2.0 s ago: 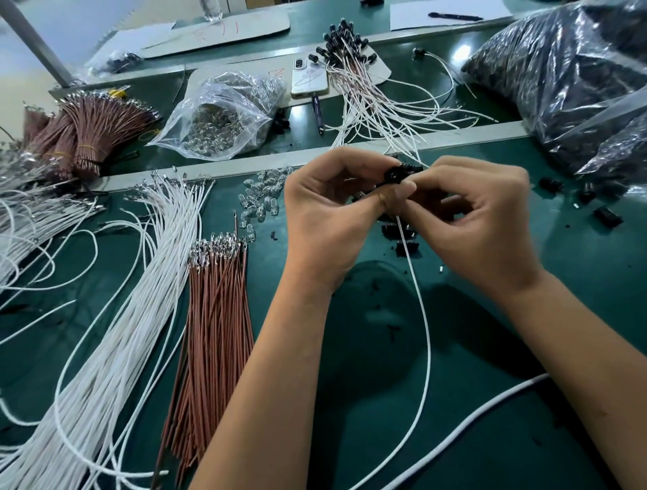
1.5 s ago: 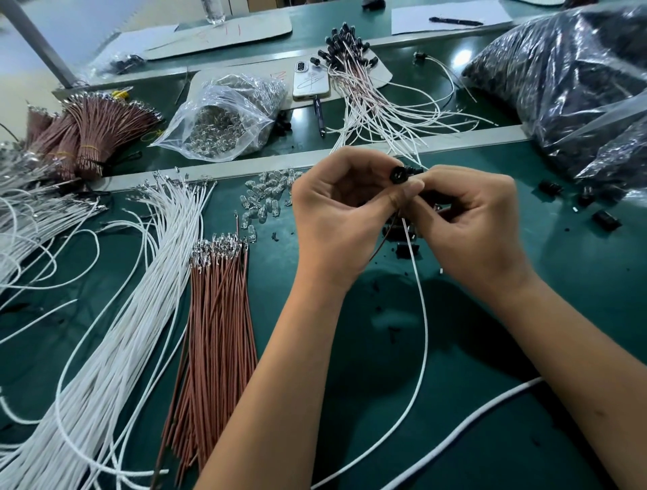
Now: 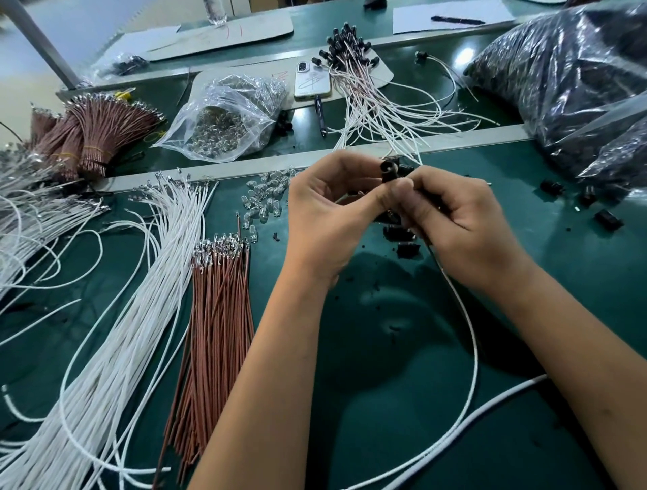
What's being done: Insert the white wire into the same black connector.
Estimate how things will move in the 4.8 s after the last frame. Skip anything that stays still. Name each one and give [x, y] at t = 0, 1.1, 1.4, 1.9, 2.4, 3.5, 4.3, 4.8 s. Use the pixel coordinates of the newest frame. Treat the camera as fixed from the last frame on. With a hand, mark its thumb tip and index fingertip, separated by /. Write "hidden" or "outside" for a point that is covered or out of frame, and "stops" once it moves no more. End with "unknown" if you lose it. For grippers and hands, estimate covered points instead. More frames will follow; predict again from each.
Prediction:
black connector: [389, 169] [395, 180] [401, 184] [404, 187] stops
white wire: [475, 349] [496, 343] [505, 339] [508, 338] [510, 341] [506, 339] [503, 342] [514, 335]
brown wire: [437, 261] [433, 254] [448, 260] [449, 265] [448, 269] [451, 269] [419, 246] hidden
left hand: [401, 192]/[382, 178] [405, 204]/[396, 174] [409, 208]/[400, 167] [411, 211]/[405, 174] [409, 213]/[398, 188] [414, 214]/[404, 183] [417, 211]/[403, 184] [419, 215]/[405, 191]
right hand: [396, 189]/[399, 214] [401, 193]/[398, 179] [407, 192]/[402, 181] [409, 192]/[409, 178] [404, 196]/[406, 187] [408, 190]/[399, 183] [414, 196]/[398, 205] [408, 196]/[404, 204]

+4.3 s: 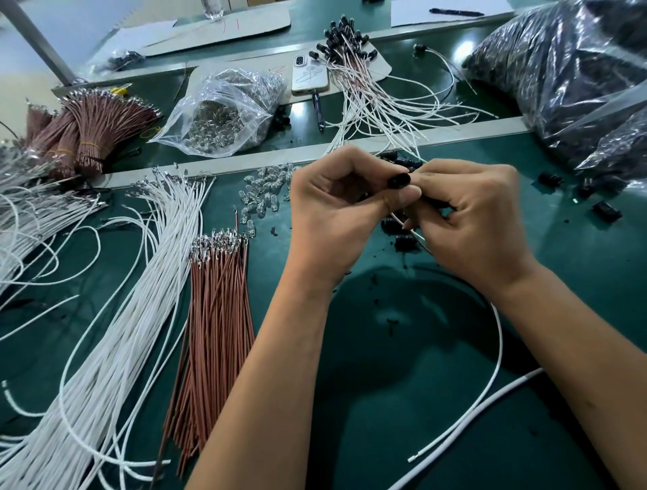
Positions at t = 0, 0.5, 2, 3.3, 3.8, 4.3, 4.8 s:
black connector: [399, 181] [402, 183] [222, 180] [380, 184] [385, 193] [378, 161] [394, 175]
white wire: [500, 333] [511, 326] [404, 292] [463, 346] [465, 339] [466, 329] [471, 331]
brown wire: [417, 238] hidden [332, 274] [341, 276] [340, 293] [349, 273] [375, 266]
left hand: [414, 203]/[400, 176] [416, 208]/[402, 183] [228, 176]/[235, 189] [382, 195]/[390, 177] [383, 209]/[387, 188] [378, 187]/[382, 162] [392, 195]/[379, 163]
right hand: [411, 188]/[396, 198] [405, 189]/[401, 197] [270, 202]/[272, 201] [397, 172]/[397, 175] [397, 187]/[400, 190] [441, 167]/[408, 166] [387, 176]/[393, 165]

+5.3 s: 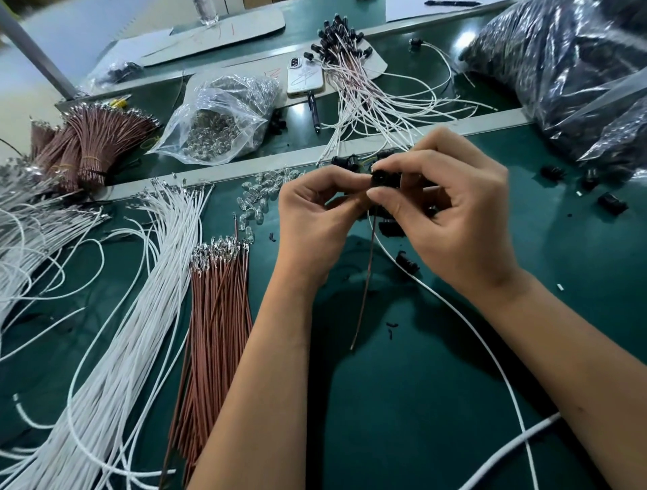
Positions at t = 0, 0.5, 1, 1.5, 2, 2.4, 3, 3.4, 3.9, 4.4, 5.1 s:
black connector: [385, 179] [389, 180] [376, 182] [383, 190] [372, 183] [372, 184] [378, 189] [378, 192] [381, 201] [383, 194] [384, 188]
white wire: [473, 330] [492, 317] [481, 323] [477, 334] [465, 338] stops
brown wire: [369, 268] [370, 291] [330, 294] [320, 302] hidden hidden hidden hidden hidden hidden hidden
left hand: [376, 196]/[377, 185] [383, 210]/[376, 204] [376, 198]/[366, 189] [376, 203]/[380, 190] [368, 195]/[378, 179] [369, 200]/[377, 179] [372, 202]/[379, 179] [374, 205]/[371, 188] [376, 214]/[373, 194] [378, 207]/[373, 185] [378, 201]/[373, 189]
right hand: [378, 180]/[384, 168] [383, 182]/[388, 180] [401, 181]/[379, 166] [401, 161]/[397, 171] [405, 164]/[401, 166] [398, 168]/[396, 171] [393, 180]/[394, 179] [389, 189]/[387, 187] [391, 196]/[390, 199] [391, 189]/[391, 188] [391, 181]/[389, 196]

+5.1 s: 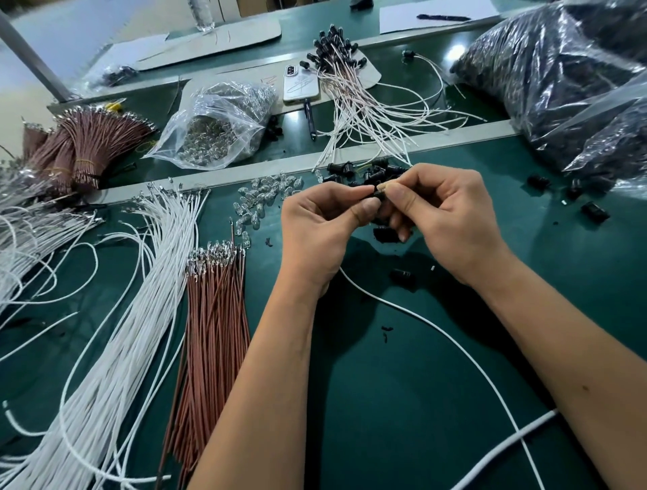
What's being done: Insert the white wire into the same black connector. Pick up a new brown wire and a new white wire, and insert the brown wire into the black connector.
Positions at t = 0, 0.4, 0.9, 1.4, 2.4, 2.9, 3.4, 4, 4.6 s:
black connector: [379, 195] [387, 192] [389, 193] [361, 179] [368, 152] outside [349, 50] hidden hidden
white wire: [455, 343] [454, 342] [456, 341] [439, 345] [436, 331] [452, 193] [407, 99] hidden hidden
brown wire: hidden hidden hidden [341, 277] [361, 263] [409, 117] [380, 77] hidden hidden
small clear bulb: [381, 187] [389, 182] [389, 186] [365, 165] [367, 139] hidden hidden hidden hidden
left hand: [373, 208]/[369, 196] [381, 205]/[377, 191] [385, 207]/[382, 195] [352, 175]/[372, 188] [369, 156]/[369, 166] [374, 56]/[391, 89] [411, 86]/[410, 104] [348, 114]/[349, 116] [360, 203]/[347, 204]
right hand: [387, 188]/[384, 203] [399, 180]/[396, 191] [400, 182]/[395, 191] [392, 176]/[376, 187] [391, 157]/[381, 147] [386, 63]/[378, 79] [357, 42]/[360, 54] [352, 89]/[353, 94] [384, 219]/[390, 214]

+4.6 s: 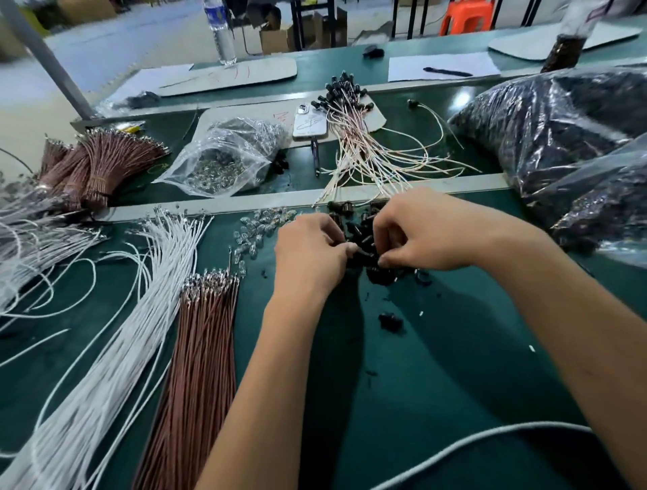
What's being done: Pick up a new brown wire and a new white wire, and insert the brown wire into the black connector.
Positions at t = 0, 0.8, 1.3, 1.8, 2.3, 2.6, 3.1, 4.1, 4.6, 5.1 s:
black connector: hidden hidden hidden hidden [350, 226] [356, 219] [369, 228] [380, 233] stops
brown wire: hidden [219, 350] [301, 213] [368, 167] [401, 230] [437, 203] [447, 203] [473, 203] [469, 204] [453, 217]
left hand: [355, 243]/[343, 243] [158, 206]/[158, 217] [283, 218]/[288, 228] [361, 204]/[358, 205] [365, 231]/[351, 224] [351, 217]/[352, 203] [362, 229]/[376, 221] [372, 239]/[368, 232] [377, 245]/[363, 227] [381, 245]/[367, 231]
right hand: [376, 261]/[383, 257] [217, 295]/[227, 305] [329, 160]/[332, 173] [360, 247]/[372, 262] [390, 233]/[397, 237] [392, 232]/[399, 230] [406, 217]/[407, 217] [404, 218]/[405, 221] [402, 219]/[404, 221] [399, 226]/[401, 227]

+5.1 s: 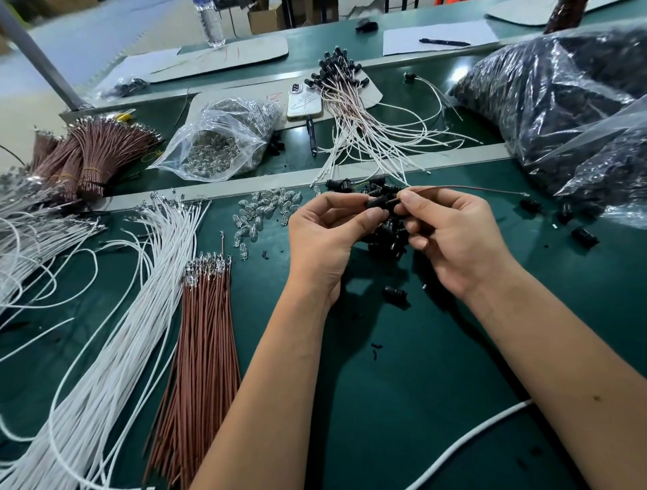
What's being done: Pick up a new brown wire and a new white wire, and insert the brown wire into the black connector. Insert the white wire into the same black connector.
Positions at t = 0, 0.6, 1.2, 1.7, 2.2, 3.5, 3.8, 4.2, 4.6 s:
black connector: [379, 202] [384, 209] [380, 200] [350, 234] [330, 237] hidden hidden hidden hidden
brown wire: [455, 186] [461, 184] [451, 137] [311, 160] [299, 166] [127, 325] [132, 324] [133, 321] [276, 294]
white wire: hidden hidden hidden hidden hidden hidden [152, 326] [172, 253] [365, 203]
left hand: [382, 218]/[368, 205] [390, 226]/[376, 214] [382, 214]/[372, 202] [333, 180]/[335, 172] [318, 180]/[313, 175] [111, 237]/[96, 238] [118, 236]/[103, 238] [161, 234]/[150, 224] [344, 216]/[337, 205]
right hand: [400, 199]/[402, 199] [396, 200]/[397, 204] [387, 196]/[375, 193] [356, 256]/[363, 261] [334, 260]/[342, 276] [177, 282]/[174, 280] [154, 291]/[156, 289] [168, 179]/[164, 187] [379, 94]/[384, 103]

